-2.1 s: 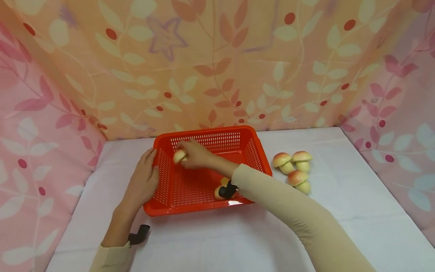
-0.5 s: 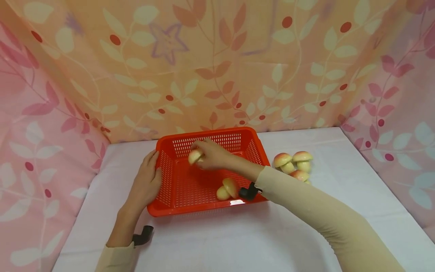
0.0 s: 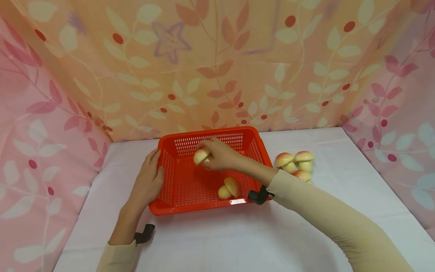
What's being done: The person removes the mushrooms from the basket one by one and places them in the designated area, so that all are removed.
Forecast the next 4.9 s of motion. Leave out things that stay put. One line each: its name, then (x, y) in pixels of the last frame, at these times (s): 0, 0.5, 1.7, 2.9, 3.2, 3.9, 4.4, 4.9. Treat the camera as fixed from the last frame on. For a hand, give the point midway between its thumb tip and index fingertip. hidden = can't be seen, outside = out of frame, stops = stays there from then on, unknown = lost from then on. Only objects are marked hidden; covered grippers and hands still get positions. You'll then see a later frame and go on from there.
toy mushroom with red-yellow cap: (203, 157) (209, 158) (227, 158) (249, 163) (250, 165) (260, 160) (269, 157) (282, 151)
right hand: (199, 158) (206, 160) (222, 159) (246, 163) (248, 166) (259, 161) (269, 158) (282, 153)

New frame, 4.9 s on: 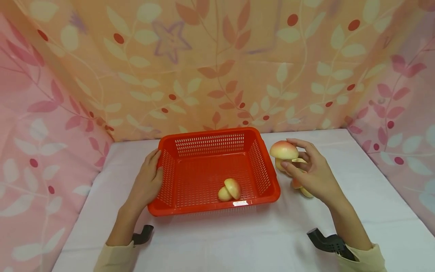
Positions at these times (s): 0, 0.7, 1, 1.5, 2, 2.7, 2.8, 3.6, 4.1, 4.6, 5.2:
toy mushroom with red-yellow cap: (283, 153) (293, 150) (296, 150) (300, 150) (306, 150) (308, 151) (310, 152) (318, 153) (319, 157) (322, 162) (324, 169)
right hand: (283, 154) (293, 150) (296, 151) (299, 150) (307, 149) (310, 151) (311, 151) (321, 151) (322, 155) (324, 160) (326, 168)

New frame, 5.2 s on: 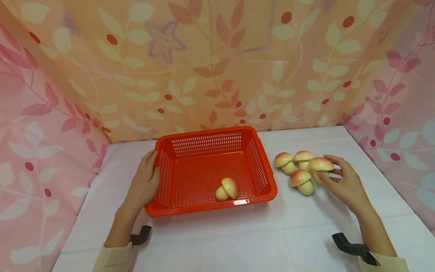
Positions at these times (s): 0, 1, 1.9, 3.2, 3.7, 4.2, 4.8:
toy mushroom with red-yellow cap: (320, 167) (321, 175) (320, 179) (316, 188) stops
right hand: (322, 165) (322, 173) (321, 177) (324, 177) (326, 172) (322, 167) (309, 158)

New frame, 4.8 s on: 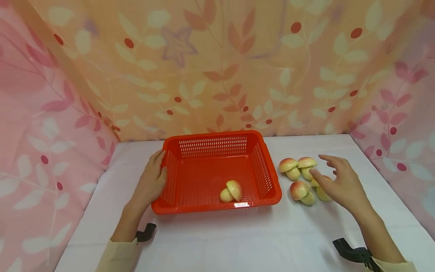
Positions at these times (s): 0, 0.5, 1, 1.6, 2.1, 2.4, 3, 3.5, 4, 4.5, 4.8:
right hand: (315, 164) (302, 160) (292, 157) (279, 155) (265, 157) (257, 160) (244, 170) (235, 173) (230, 180) (230, 190) (232, 194)

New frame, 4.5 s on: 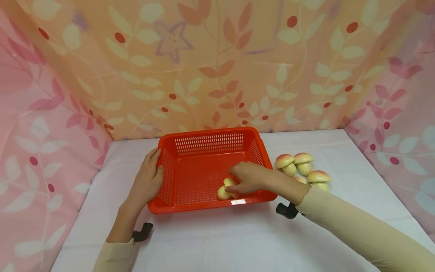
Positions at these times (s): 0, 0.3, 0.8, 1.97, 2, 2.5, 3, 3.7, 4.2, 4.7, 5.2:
toy mushroom with red-yellow cap: (228, 189) (228, 189) (226, 189) (225, 187) (225, 187) (222, 186) (221, 186) (220, 187) (216, 184) stops
right hand: (228, 188) (229, 192) (224, 187) (220, 187) (220, 187) (220, 189) (219, 188) (218, 188) (214, 185) stops

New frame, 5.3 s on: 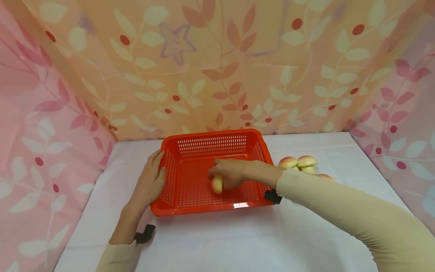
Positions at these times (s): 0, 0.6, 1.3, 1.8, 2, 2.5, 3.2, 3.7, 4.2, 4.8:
toy mushroom with red-yellow cap: (217, 184) (222, 179) (233, 179) (233, 177) (235, 177) (235, 180) (237, 175) (244, 171) (255, 166) (271, 163)
right hand: (217, 185) (221, 181) (232, 179) (233, 178) (234, 177) (235, 180) (236, 176) (244, 171) (255, 166) (274, 163)

